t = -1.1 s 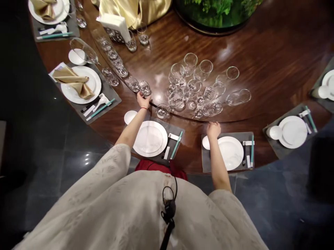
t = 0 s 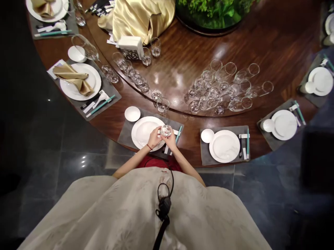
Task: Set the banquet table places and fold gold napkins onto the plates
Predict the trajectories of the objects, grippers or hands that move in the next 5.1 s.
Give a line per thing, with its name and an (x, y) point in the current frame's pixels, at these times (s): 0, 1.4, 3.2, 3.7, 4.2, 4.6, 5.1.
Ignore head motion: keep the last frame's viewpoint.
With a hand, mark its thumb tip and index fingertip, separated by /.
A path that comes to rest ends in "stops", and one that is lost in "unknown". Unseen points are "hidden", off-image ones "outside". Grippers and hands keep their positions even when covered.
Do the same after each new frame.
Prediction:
round wooden turntable: (209, 31) (205, 27) (202, 7) stops
small clear glass: (165, 131) (172, 116) stops
gold satin napkin: (142, 17) (142, 17) hidden outside outside hidden hidden
right hand: (160, 136)/(167, 127) (199, 116)/(199, 113) (196, 130)/(194, 133) unknown

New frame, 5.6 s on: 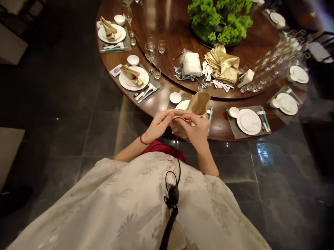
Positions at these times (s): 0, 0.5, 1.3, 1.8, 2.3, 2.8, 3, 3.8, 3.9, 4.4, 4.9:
gold satin napkin: (192, 112) (169, 97) (247, 135) (289, 164) (275, 131) (248, 123) (245, 123) (244, 125) (246, 125) (250, 126) (258, 127)
left hand: (175, 114)/(183, 112) (172, 101)/(180, 102) (237, 107)/(237, 105) (272, 152)/(262, 150) (286, 107)/(277, 108) (244, 140)/(243, 140) (241, 144)/(238, 143) (231, 143)/(232, 144) (232, 143)/(233, 144) (243, 142)/(238, 144) (251, 146)/(250, 145)
right hand: (176, 119)/(176, 118) (171, 106)/(174, 111) (290, 150)/(302, 153) (319, 186)/(308, 184) (303, 118)/(299, 121) (258, 148)/(257, 145) (249, 148)/(249, 146) (252, 152)/(252, 152) (254, 154)/(254, 152) (262, 153)/(257, 148) (269, 149)/(265, 149)

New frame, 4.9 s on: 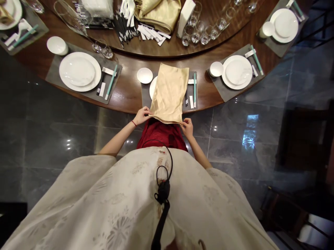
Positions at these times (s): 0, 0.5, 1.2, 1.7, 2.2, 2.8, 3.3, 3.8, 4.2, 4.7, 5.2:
gold satin napkin: (170, 94) (169, 93) (169, 91) (168, 94) (167, 101) (166, 104) (165, 108) (165, 114) (165, 113) (135, 99) (131, 98)
left hand: (152, 117)/(152, 115) (153, 112)/(152, 115) (150, 107)/(147, 106) (154, 103)/(152, 105) (153, 110)/(150, 110) (152, 103)/(150, 104) (157, 104)/(149, 105) unknown
right hand: (180, 124)/(179, 123) (179, 115)/(177, 119) (182, 112)/(182, 113) (181, 107)/(180, 109) (177, 112)/(177, 114) (181, 106)/(179, 108) (178, 112)/(180, 113) (173, 123)/(175, 121) (163, 119)/(161, 117) (132, 92)/(136, 94) (132, 91)/(134, 94)

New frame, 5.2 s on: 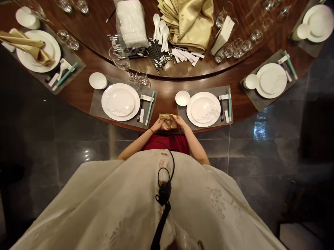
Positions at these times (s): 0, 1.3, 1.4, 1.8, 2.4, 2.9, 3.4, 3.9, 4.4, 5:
gold satin napkin: (169, 122) (165, 119) (164, 122) (168, 123) (141, 103) (120, 102) stops
left hand: (166, 120)/(166, 117) (170, 122)/(168, 121) (169, 123)/(168, 123) (164, 119)/(167, 115) (140, 110)/(136, 106) (122, 105)/(120, 104) (128, 110)/(118, 106) (124, 118)/(119, 116) (122, 119)/(118, 118) (120, 122)/(117, 121)

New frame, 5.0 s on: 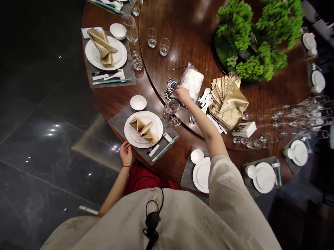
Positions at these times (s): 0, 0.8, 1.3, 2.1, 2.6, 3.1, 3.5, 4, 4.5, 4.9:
round wooden turntable: (243, 50) (243, 50) (243, 50) (243, 50) (243, 50) (243, 50) (242, 71) (252, 78) (252, 90) (247, 101)
white and purple wipe packet: hidden hidden hidden (149, 118) (121, 117) (120, 120) stops
left hand: (130, 146)/(127, 142) (129, 146)/(126, 143) (123, 150)/(121, 147) (139, 130)/(140, 122) (116, 120)/(115, 116) unknown
right hand: (176, 94)/(176, 94) (180, 94)/(179, 93) (175, 97)/(175, 97) (145, 138)/(143, 135) (164, 160)/(160, 157) (181, 154)/(179, 152) (196, 137)/(195, 135) (203, 137)/(202, 132) (209, 142)/(205, 138) (224, 152)/(218, 145)

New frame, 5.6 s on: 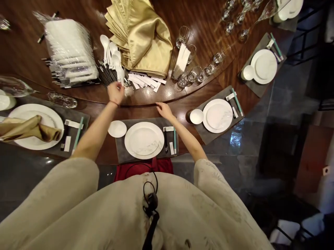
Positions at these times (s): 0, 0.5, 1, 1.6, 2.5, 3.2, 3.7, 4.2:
white ceramic spoon: (121, 75) (153, 142) (154, 146) (163, 139) (171, 134) stops
gold satin napkin: (148, 40) (148, 40) (148, 40) (148, 40) (148, 40) (152, 34) (114, 28) hidden
left hand: (124, 88)/(123, 89) (152, 148)/(153, 146) (153, 154)/(153, 152) (162, 146)/(163, 145) (144, 141)/(147, 140) (128, 139)/(130, 137) (124, 143)/(127, 140) outside
right hand: (157, 108)/(154, 104) (171, 146)/(172, 145) (171, 143)/(171, 144) (163, 140)/(163, 141) (167, 122)/(170, 121) (137, 58)/(142, 62) unknown

